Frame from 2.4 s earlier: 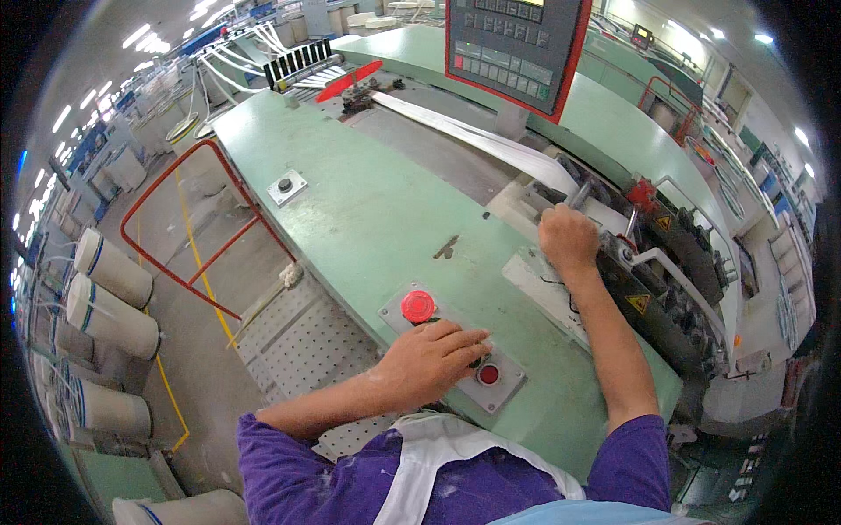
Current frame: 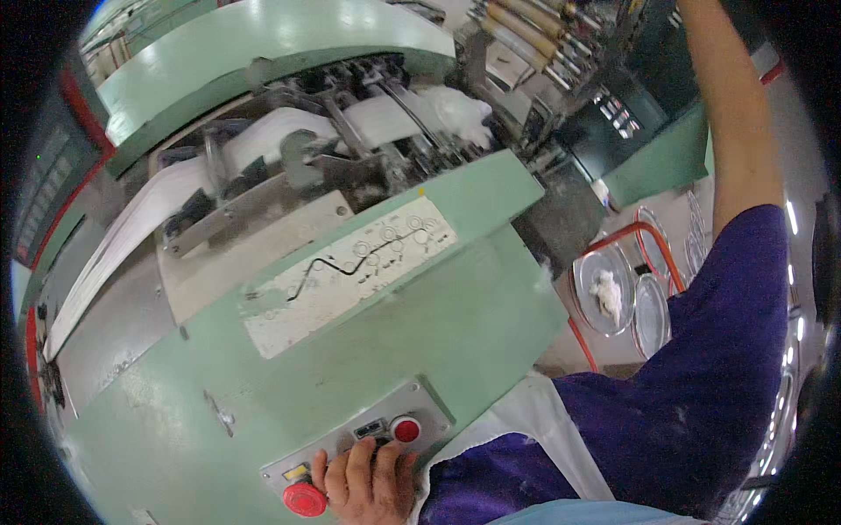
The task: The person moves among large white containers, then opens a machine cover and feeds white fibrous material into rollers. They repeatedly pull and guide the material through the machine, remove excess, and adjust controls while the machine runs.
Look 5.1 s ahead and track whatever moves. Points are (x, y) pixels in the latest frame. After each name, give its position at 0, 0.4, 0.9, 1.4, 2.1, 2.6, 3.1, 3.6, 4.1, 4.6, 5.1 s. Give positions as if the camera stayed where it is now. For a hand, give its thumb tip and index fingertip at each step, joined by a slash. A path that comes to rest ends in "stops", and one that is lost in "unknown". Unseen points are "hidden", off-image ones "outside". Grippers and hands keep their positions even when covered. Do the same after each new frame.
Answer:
white fiber sliver band: (256, 142) (256, 142) (256, 142) (256, 142) (256, 142) (256, 142) (256, 142) (256, 142) (256, 142) (256, 142) (318, 132)
fluffy white fiber clump: (456, 114) (456, 114) (456, 114) (456, 114) (456, 114) (456, 114) (427, 111) (453, 119) (463, 120) (459, 119) (468, 121)
hinged machine cover with top rollers: hidden hidden (551, 131) (567, 90) stops
left hand: (403, 454)/(393, 444) (408, 458)/(377, 450) (399, 448)/(363, 451) (533, 299)/(529, 284) (559, 288)/(562, 277) (570, 284)/(572, 272) (566, 284)/(570, 268) (568, 283)/(572, 269) (578, 277)/(586, 263) (437, 144)/(430, 101) (408, 121)/(402, 91)

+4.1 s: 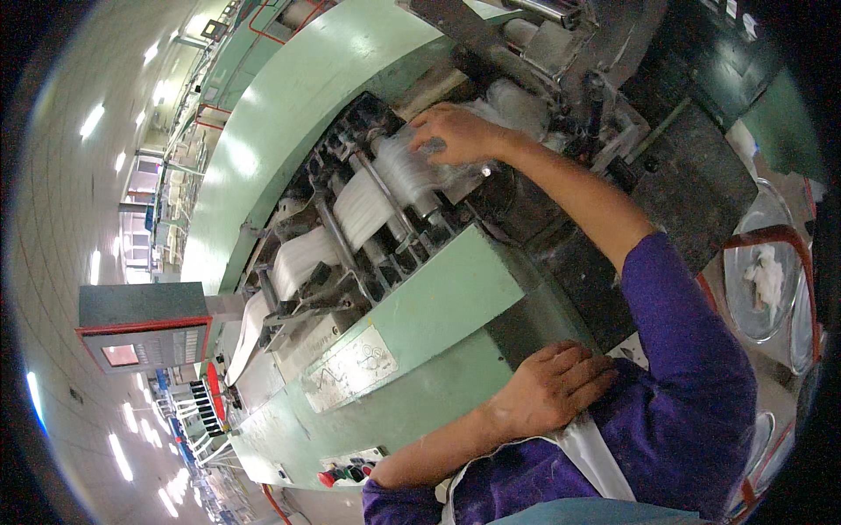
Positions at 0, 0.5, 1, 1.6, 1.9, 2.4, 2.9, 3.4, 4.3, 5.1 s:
white fiber sliver band: (307, 252) (307, 252) (352, 198) (390, 158) (417, 148) (364, 182) (354, 187) (347, 193) (368, 185) (367, 186)
fluffy white fiber clump: (480, 125) (473, 127) (484, 127) (499, 125) (501, 142) (500, 152) (602, 283) stops
left hand: (587, 390)/(610, 372) (426, 207)/(395, 160) (413, 163)/(395, 128) (408, 159)/(383, 118) (419, 163)/(414, 161) (354, 148)/(366, 147) (337, 148)/(349, 144) (326, 153)/(339, 150) (347, 147)/(359, 144) (335, 148)/(349, 145)
right hand: (433, 160)/(418, 148) (454, 113)/(454, 113) (508, 156)/(494, 142) (415, 157)/(411, 146) (460, 128)/(454, 119) (505, 170)/(501, 145) (550, 260)/(530, 237) (434, 159)/(438, 122) (565, 258)/(560, 248) (478, 199)/(477, 191)

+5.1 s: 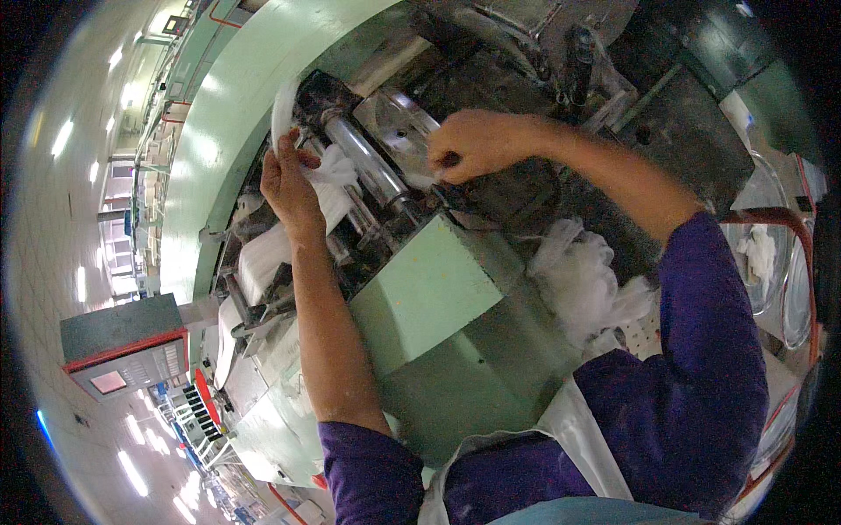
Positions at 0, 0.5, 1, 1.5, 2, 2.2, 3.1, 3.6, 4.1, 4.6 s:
white fiber sliver band: (328, 171) (316, 180) (343, 114) (279, 245) (351, 78) (372, 101) (370, 127) (365, 140) (366, 136) (346, 142)
left hand: (281, 138)/(298, 132) (250, 162)/(264, 149) (349, 136)/(346, 128) (228, 119)/(296, 60) (379, 102)/(357, 75) (370, 119)/(346, 94) (369, 131)/(351, 105) (360, 147)/(359, 129) (338, 145)/(336, 142) (334, 137)/(327, 137)
right hand: (447, 179)/(446, 169) (581, 274)/(577, 258) (364, 99)/(356, 107) (279, 170)/(264, 94) (331, 14)/outside outside/(333, 6) (383, 126)/(401, 119) (402, 142)/(400, 133) (416, 132)/(421, 116) (431, 111)/(449, 114)

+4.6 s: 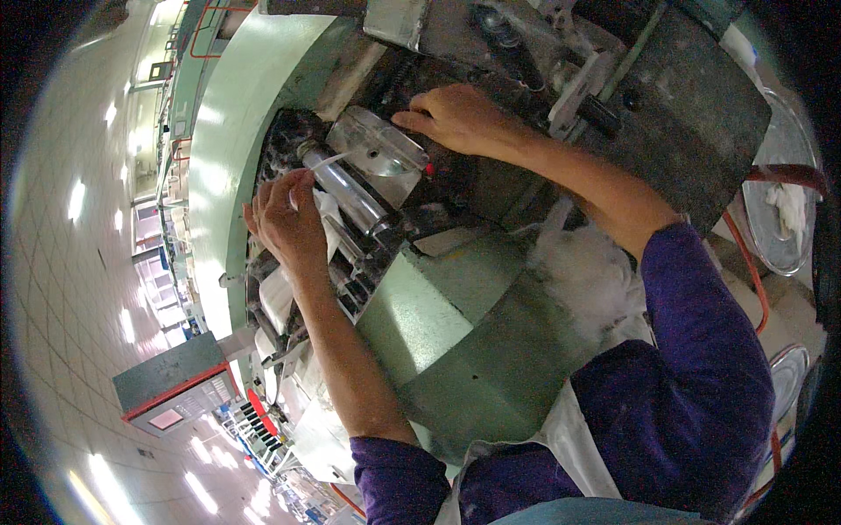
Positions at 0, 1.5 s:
white fiber sliver band: (319, 177) (303, 218)
left hand: (305, 177)/(300, 177) (354, 150)/(349, 148)
right hand: (393, 125)/(418, 119) (408, 160)/(410, 162)

